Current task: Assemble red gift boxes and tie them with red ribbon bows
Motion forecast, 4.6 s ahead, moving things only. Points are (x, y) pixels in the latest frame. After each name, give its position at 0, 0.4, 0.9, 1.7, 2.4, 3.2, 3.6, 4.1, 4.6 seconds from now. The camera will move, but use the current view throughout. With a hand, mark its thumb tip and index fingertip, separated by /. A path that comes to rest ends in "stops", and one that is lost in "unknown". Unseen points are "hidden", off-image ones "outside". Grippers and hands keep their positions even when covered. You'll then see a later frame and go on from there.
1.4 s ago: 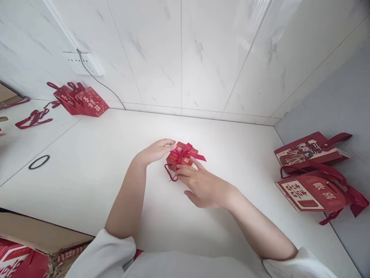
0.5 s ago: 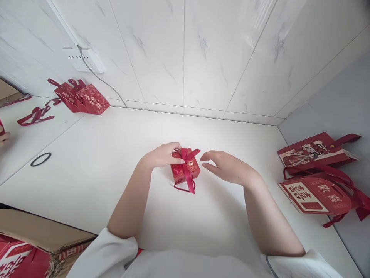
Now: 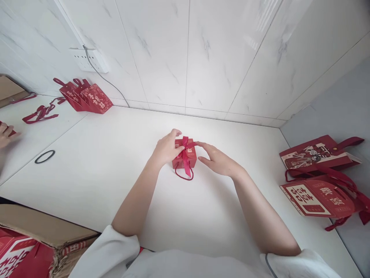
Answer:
red gift box with ribbon bow and cord handles: (185, 154) (184, 152) (194, 142) (191, 147) (190, 145) (195, 145) (198, 142) (194, 152) (198, 150)
left hand: (184, 146)/(183, 135) (172, 164)/(178, 138) (192, 151)/(186, 143) (167, 137)/(169, 142) (149, 137)/(156, 132) (189, 158)/(183, 137) (194, 157)/(184, 137) (191, 158)/(186, 146) (189, 156)/(190, 146)
right hand: (201, 157)/(194, 144) (196, 163)/(203, 133) (207, 140)/(203, 139) (221, 138)/(219, 137) (239, 138)/(225, 133) (217, 139)/(216, 134) (211, 146)/(208, 146) (209, 158)/(202, 162) (207, 159)/(201, 154)

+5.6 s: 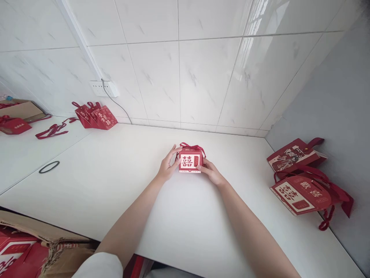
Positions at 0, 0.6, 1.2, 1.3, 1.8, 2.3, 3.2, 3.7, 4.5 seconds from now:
red gift box with ribbon bow and cord handles: (190, 160) (190, 158) (193, 154) (194, 154) (197, 154) (189, 157) (191, 151) stops
left hand: (181, 159)/(182, 150) (180, 153)/(182, 148) (184, 156)/(182, 143) (184, 156)/(183, 144) (186, 160)/(181, 146) (184, 161)/(187, 153) (178, 152)/(185, 151) (181, 155)/(184, 145) (178, 159)/(183, 147)
right hand: (198, 165)/(193, 160) (198, 164)/(193, 161) (201, 159)/(200, 159) (201, 159)/(203, 158) (209, 154)/(205, 154) (206, 156)/(203, 151) (204, 156)/(202, 148) (200, 160)/(201, 146) (198, 163)/(200, 148)

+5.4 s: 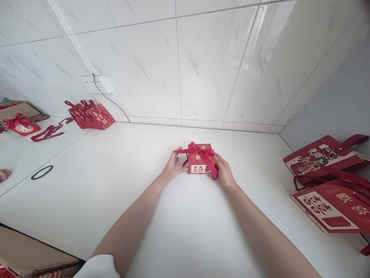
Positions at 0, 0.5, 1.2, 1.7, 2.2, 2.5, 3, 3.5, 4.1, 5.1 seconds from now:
left hand: (188, 168)/(184, 149) (190, 168)/(177, 145) (187, 167)/(187, 156) (185, 161)/(188, 156) (119, 145)/(102, 141) (128, 146)/(110, 138) (127, 145)/(110, 139) (126, 145)/(116, 142) (128, 145)/(124, 141) (91, 153)/(96, 151)

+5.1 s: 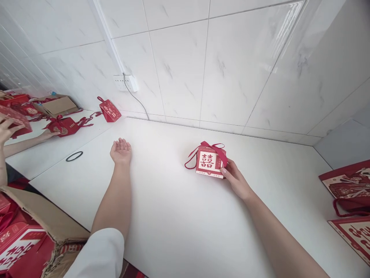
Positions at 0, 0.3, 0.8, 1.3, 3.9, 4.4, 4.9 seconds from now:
red triangular gift box with ribbon loop: hidden hidden hidden hidden hidden (112, 136) (174, 125)
left hand: (116, 142)/(120, 141) (120, 143)/(123, 145) (122, 143)/(124, 138) (146, 143)/(127, 130) unknown

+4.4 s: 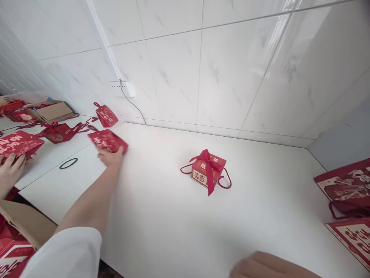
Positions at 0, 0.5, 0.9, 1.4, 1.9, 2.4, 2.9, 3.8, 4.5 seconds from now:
red gift box with ribbon bow and cord handles: (208, 170) (208, 170) (208, 170) (208, 170) (208, 170) (208, 167) (214, 159) (218, 162) (217, 161)
red triangular gift box with ribbon loop: (109, 142) (171, 130) (219, 130) (239, 137) (258, 140) (237, 140) stops
red triangular gift box with ribbon loop: (106, 117) (106, 117) (106, 117) (106, 117) (106, 117) (106, 117) (106, 117) (106, 117) (174, 136)
left hand: (126, 146)/(104, 144) (159, 132)/(178, 129) (222, 165)/(205, 118) (215, 157)/(220, 136) (209, 158)/(214, 145) (199, 180)/(208, 154) (210, 160)/(209, 151) (160, 133)/(152, 117) (178, 140)/(173, 137)

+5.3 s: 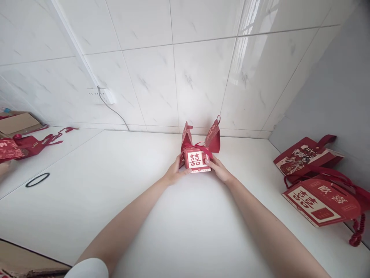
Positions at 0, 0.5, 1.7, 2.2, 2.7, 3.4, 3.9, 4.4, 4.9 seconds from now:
red gift box with ribbon bow and cord handles: (197, 159) (195, 164) (198, 170) (197, 169) (197, 166) (197, 166) (195, 165) (198, 164) (200, 162)
red triangular gift box with ribbon loop: (8, 149) (8, 149) (103, 162) (121, 148) (177, 141) (188, 134) stops
left hand: (189, 167)/(185, 152) (187, 175)/(187, 153) (110, 156)/(100, 155) (126, 150)/(120, 152) (184, 157)/(175, 143) (174, 142)/(172, 137) (180, 157)/(183, 148) (181, 158)/(179, 160) (169, 149)/(168, 154)
right hand: (206, 159)/(202, 150) (207, 163)/(202, 155) (206, 165)/(203, 160) (205, 165)/(202, 160) (217, 157)/(215, 152) (218, 156)/(218, 144) (209, 155)/(205, 155) (221, 154)/(224, 159) (229, 150)/(229, 154)

